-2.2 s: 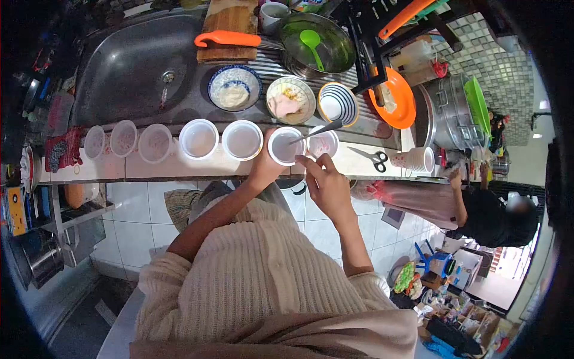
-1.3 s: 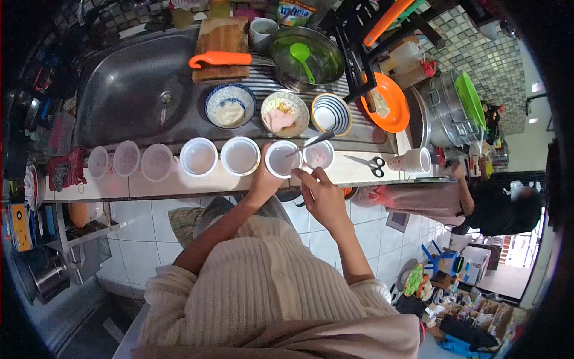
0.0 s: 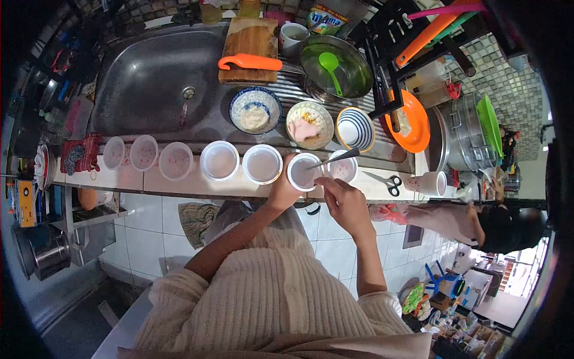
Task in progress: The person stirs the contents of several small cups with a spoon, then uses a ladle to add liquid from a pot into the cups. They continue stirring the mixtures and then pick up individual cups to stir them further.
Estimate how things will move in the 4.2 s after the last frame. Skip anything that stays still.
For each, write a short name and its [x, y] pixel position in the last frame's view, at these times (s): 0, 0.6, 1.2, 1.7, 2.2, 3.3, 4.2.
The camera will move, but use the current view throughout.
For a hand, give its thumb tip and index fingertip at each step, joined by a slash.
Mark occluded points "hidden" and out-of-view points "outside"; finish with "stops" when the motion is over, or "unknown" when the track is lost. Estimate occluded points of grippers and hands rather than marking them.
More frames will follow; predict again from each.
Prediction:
right hand: [329, 193]/[321, 180] [322, 192]/[315, 182] [323, 200]/[314, 181] [326, 204]/[318, 185] [325, 213]/[313, 187] [324, 199]/[311, 188] [326, 209]/[313, 190]

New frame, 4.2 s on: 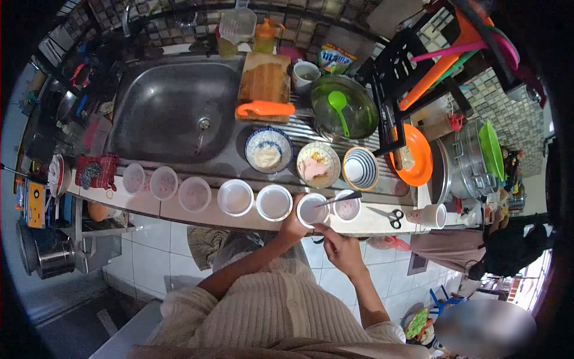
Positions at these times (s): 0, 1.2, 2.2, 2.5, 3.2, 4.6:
metal spoon: [339, 200] [339, 200] [339, 200] [339, 200] [339, 200] [326, 208]
right hand: [330, 243]/[319, 227] [337, 236]/[326, 218] [326, 249]/[318, 228] [331, 240]/[325, 219] [330, 249]/[320, 229] [333, 211]/[331, 205]

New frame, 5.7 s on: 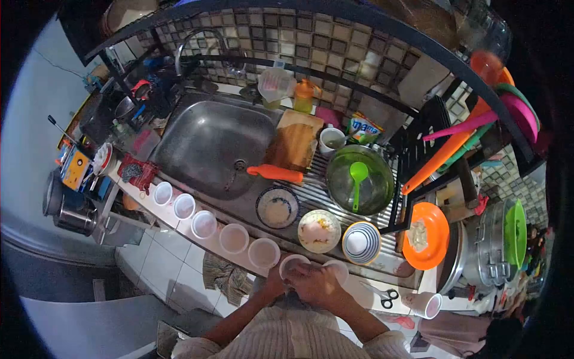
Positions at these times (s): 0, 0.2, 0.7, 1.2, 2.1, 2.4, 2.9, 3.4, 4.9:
right hand: [291, 286]/[289, 278] [296, 285]/[289, 275] [301, 283]/[296, 274] [303, 275]/[298, 268] [287, 288]/[280, 279] [288, 287]/[284, 279] [292, 287]/[285, 281] [300, 273]/[298, 266] [295, 279]/[291, 270]

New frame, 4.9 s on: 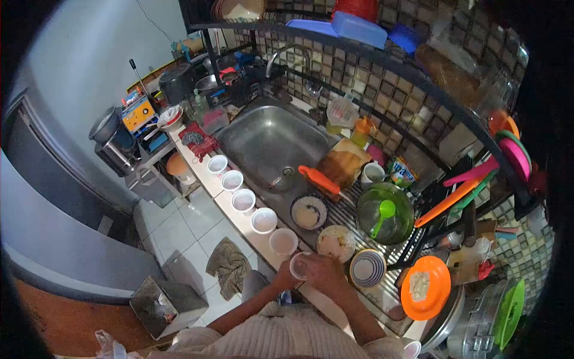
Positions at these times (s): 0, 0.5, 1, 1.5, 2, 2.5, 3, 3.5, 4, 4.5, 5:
metal spoon: hidden hidden [311, 257] [309, 260] [311, 261] [313, 261] [317, 253] [317, 253] [317, 253] [313, 256] [317, 275]
white plastic cup with red print: [334, 284] [334, 284] [334, 284] [334, 284] [334, 284] [334, 284] [334, 284] [334, 284] [321, 296] [260, 273] [263, 272]
left hand: [311, 277]/[306, 256] [310, 277]/[308, 257] [310, 275]/[309, 256] [311, 275]/[310, 255] [312, 276]/[310, 255] [313, 276]/[309, 254] [292, 280]/[283, 262] [270, 282]/[267, 273] [288, 306]/[286, 273] [266, 289]/[254, 260] [269, 287]/[258, 260]
right hand: [302, 268]/[302, 261] [302, 268]/[299, 260] [311, 257]/[309, 251] [309, 263]/[308, 257] [306, 263]/[301, 258] [316, 259]/[315, 249] [347, 257]/[365, 232] [347, 282]/[358, 264] [337, 295]/[345, 267] [316, 248]/[319, 240] [324, 292]/[320, 289]

